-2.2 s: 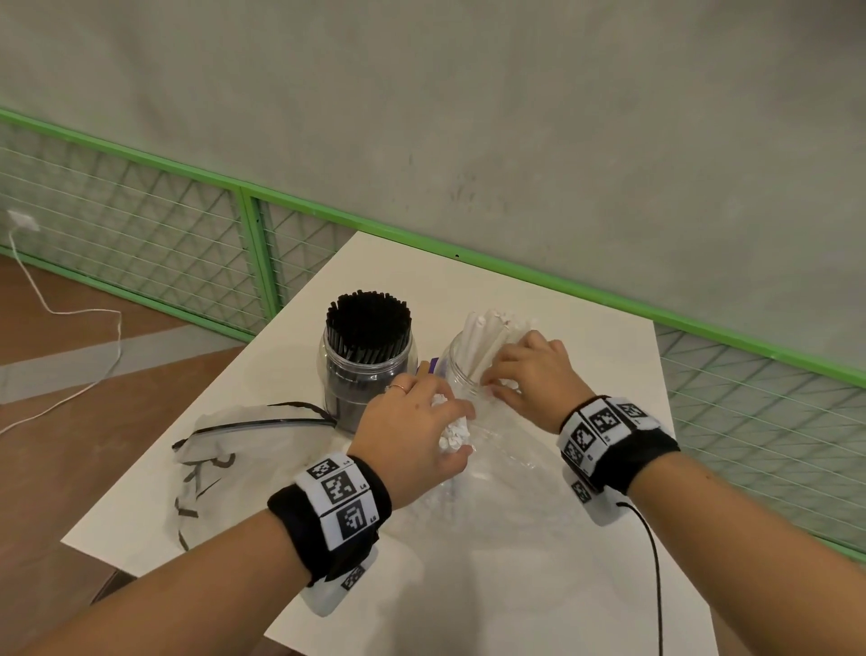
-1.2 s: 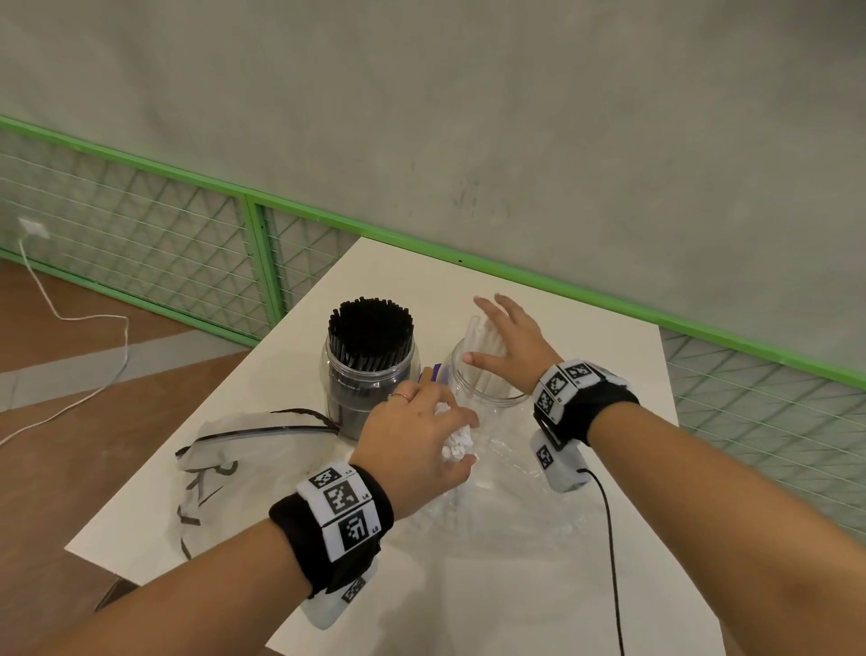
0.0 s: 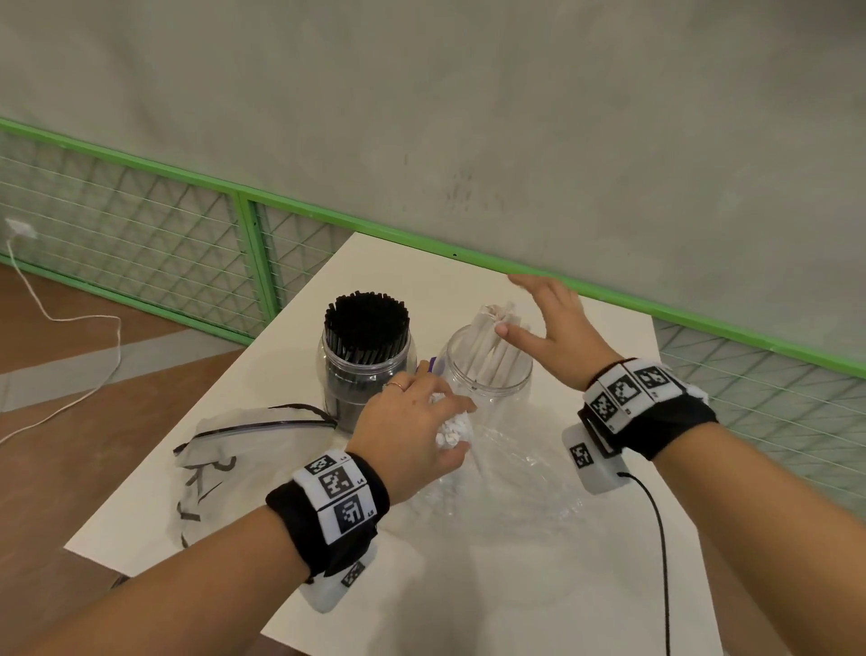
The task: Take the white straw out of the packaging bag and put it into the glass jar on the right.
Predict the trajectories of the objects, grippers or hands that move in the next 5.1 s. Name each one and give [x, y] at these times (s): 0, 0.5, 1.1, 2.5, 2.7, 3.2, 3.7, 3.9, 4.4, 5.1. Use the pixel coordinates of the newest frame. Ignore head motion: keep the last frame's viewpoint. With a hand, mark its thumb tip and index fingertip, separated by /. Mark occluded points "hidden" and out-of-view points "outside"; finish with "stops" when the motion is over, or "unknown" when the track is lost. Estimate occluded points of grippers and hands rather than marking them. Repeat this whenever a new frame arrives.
bunch of white wrapped straws: [452, 436] [447, 441] [438, 451] [446, 449] [443, 446] [445, 445] [446, 443] [447, 443] [446, 444] [438, 443]
bunch of white wrapped straws: hidden hidden [479, 435] [546, 286] [501, 316] [479, 338] [466, 349] [467, 350] [475, 351] hidden
left hand: [468, 445]/[469, 414] [463, 451]/[467, 401] [450, 449]/[463, 400] [465, 448]/[471, 424] [464, 445]/[470, 422] [463, 448]/[471, 426] [463, 448]/[470, 428] [465, 449]/[472, 431] [463, 449]/[470, 431] [453, 445]/[458, 400]
right hand: [498, 324]/[507, 282] [439, 479]/[440, 426] [454, 451]/[457, 430] [502, 293]/[510, 294] [468, 324]/[487, 312] [451, 316]/[479, 268] [460, 340]/[459, 302] [452, 342]/[462, 309] [457, 328]/[470, 290] [475, 459]/[455, 413]

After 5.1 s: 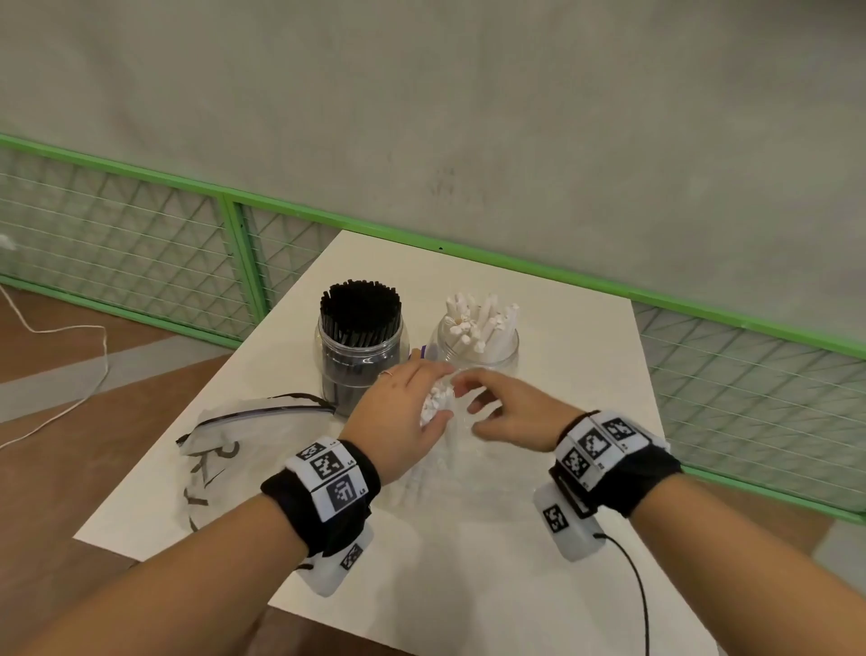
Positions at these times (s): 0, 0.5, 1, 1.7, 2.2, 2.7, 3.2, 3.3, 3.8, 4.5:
bunch of white wrapped straws: hidden [459, 415] [506, 426] [570, 301] [515, 254] [484, 322] hidden hidden hidden hidden
left hand: [448, 413]/[451, 372] [437, 416]/[452, 382] [442, 418]/[455, 391] [445, 413]/[461, 388] [444, 410]/[457, 383] [445, 404]/[457, 384] [444, 412]/[458, 386] [445, 411]/[459, 385] [446, 407]/[460, 386] [447, 408]/[461, 391]
right hand: [469, 426]/[448, 386] [433, 431]/[428, 402] [487, 405]/[503, 392] [524, 310]/[528, 312] [485, 256]/[494, 256] [473, 280]/[498, 258] [448, 327]/[453, 280] [441, 339]/[444, 280] [453, 309]/[464, 288] [444, 314]/[453, 290]

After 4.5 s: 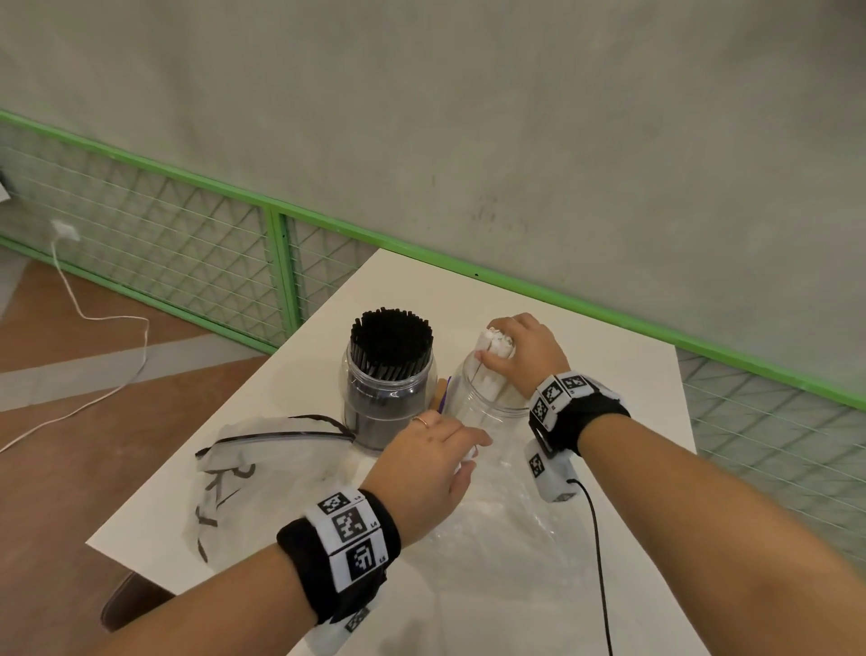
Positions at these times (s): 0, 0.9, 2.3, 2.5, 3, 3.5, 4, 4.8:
bunch of white wrapped straws: [468, 456] [462, 452] [440, 471] stops
bunch of white wrapped straws: hidden hidden [619, 395] [606, 312] [516, 327] [478, 367] hidden hidden
left hand: [473, 463]/[490, 444] [480, 458]/[484, 429] [452, 478]/[462, 456] [453, 477]/[462, 455] [454, 471]/[464, 448] stops
right hand: [477, 352]/[488, 327] [483, 471]/[476, 435] [557, 401]/[563, 394] [545, 317]/[552, 319] [480, 337]/[494, 328] [468, 347]/[471, 331] [479, 356]/[486, 324] [492, 344]/[496, 302]

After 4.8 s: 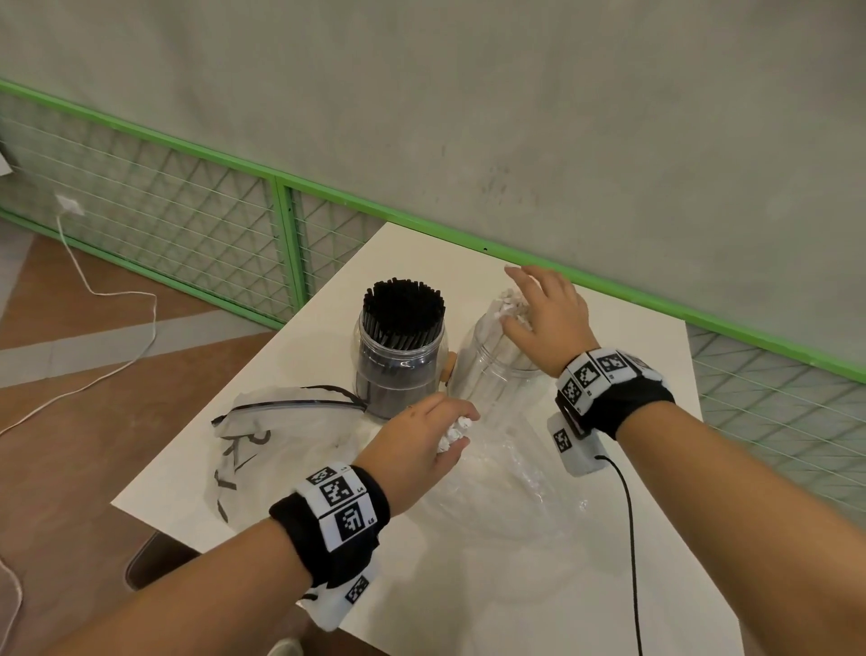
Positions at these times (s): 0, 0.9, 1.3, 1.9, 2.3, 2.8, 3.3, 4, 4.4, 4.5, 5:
clear plastic packaging bag: [503, 487] [503, 487] [503, 487] [503, 487] [503, 487] [474, 491] [461, 498] [476, 501] [499, 516] [503, 514] [503, 501]
bunch of white wrapped straws: [455, 434] [460, 418] [476, 427] [468, 430] [473, 437] [516, 452] [522, 442] [628, 351] [601, 265] [595, 258] [570, 270]
left hand: [466, 437]/[478, 414] [452, 417]/[461, 380] [466, 420]/[488, 381] [449, 440]/[469, 383] [464, 411]/[488, 375] [464, 531]/[463, 451] [458, 566]/[445, 478] [468, 528]/[465, 470] [478, 446]/[479, 429] [480, 438]/[482, 406] [488, 431]/[491, 346]
right hand: [505, 313]/[509, 272] [428, 439]/[435, 391] [448, 439]/[450, 403] [444, 450]/[448, 414] [441, 460]/[445, 420] [491, 437]/[501, 419] [479, 465]/[498, 453] [534, 389]/[541, 382] [515, 310]/[529, 304] [513, 305]/[526, 300] [508, 309]/[519, 303]

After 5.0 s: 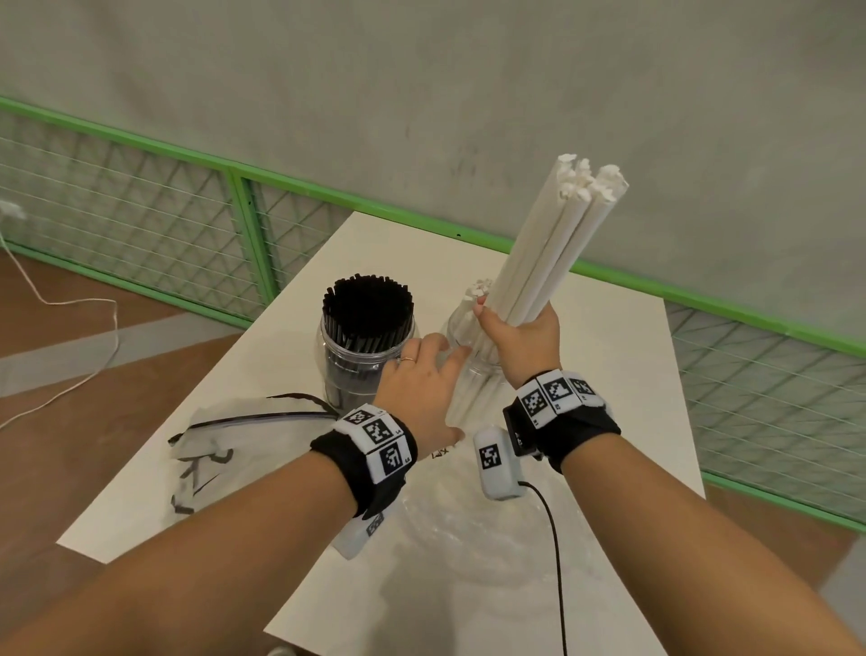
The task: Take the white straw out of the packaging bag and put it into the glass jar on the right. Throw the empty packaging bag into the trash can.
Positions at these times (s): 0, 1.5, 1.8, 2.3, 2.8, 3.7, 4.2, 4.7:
clear plastic packaging bag: [480, 521] [485, 512] [488, 514] [488, 513] [490, 516] [476, 533] [472, 541] [490, 487]
bunch of white wrapped straws: [544, 257] [520, 292] [523, 298] [501, 323] [489, 336] hidden hidden hidden
left hand: [466, 434]/[465, 343] [466, 426]/[470, 337] [467, 427]/[472, 337] [467, 429]/[469, 340] [464, 418]/[468, 346] [451, 439]/[449, 437] [430, 599]/[428, 529] [494, 475]/[482, 460]
right hand: [480, 302]/[492, 295] [502, 269]/[509, 269] [505, 279]/[516, 277] [513, 263]/[502, 264] [487, 316]/[490, 288] [494, 581]/[494, 444] [489, 637]/[495, 526] [483, 526]/[519, 442]

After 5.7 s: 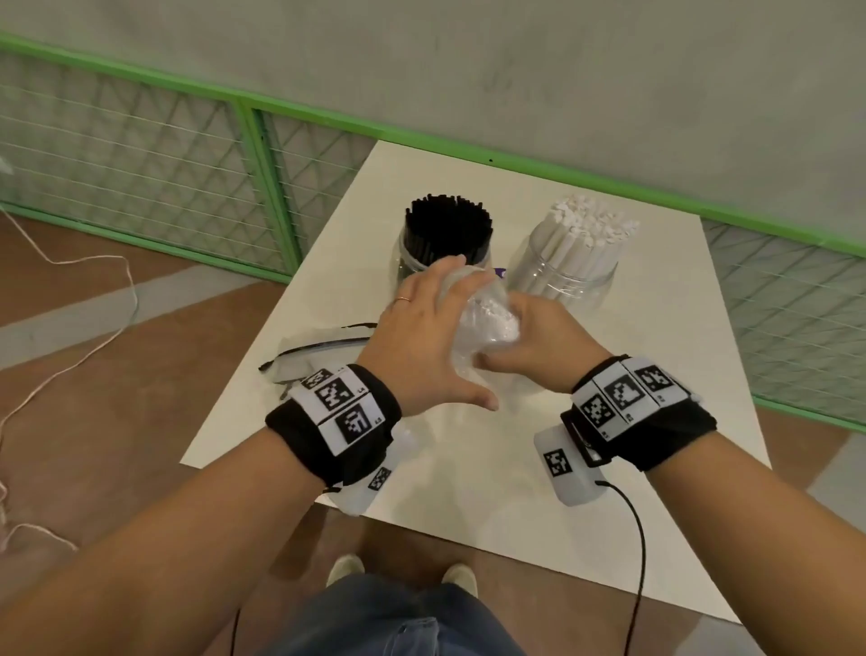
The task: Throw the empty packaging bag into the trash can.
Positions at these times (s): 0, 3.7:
clear plastic packaging bag: [480, 318] [199, 628]
translucent bag with black print: [318, 358] [354, 400]
left hand: [506, 404]/[490, 271] [304, 458]/[295, 469]
right hand: [476, 357]/[474, 320] [329, 490]/[342, 408]

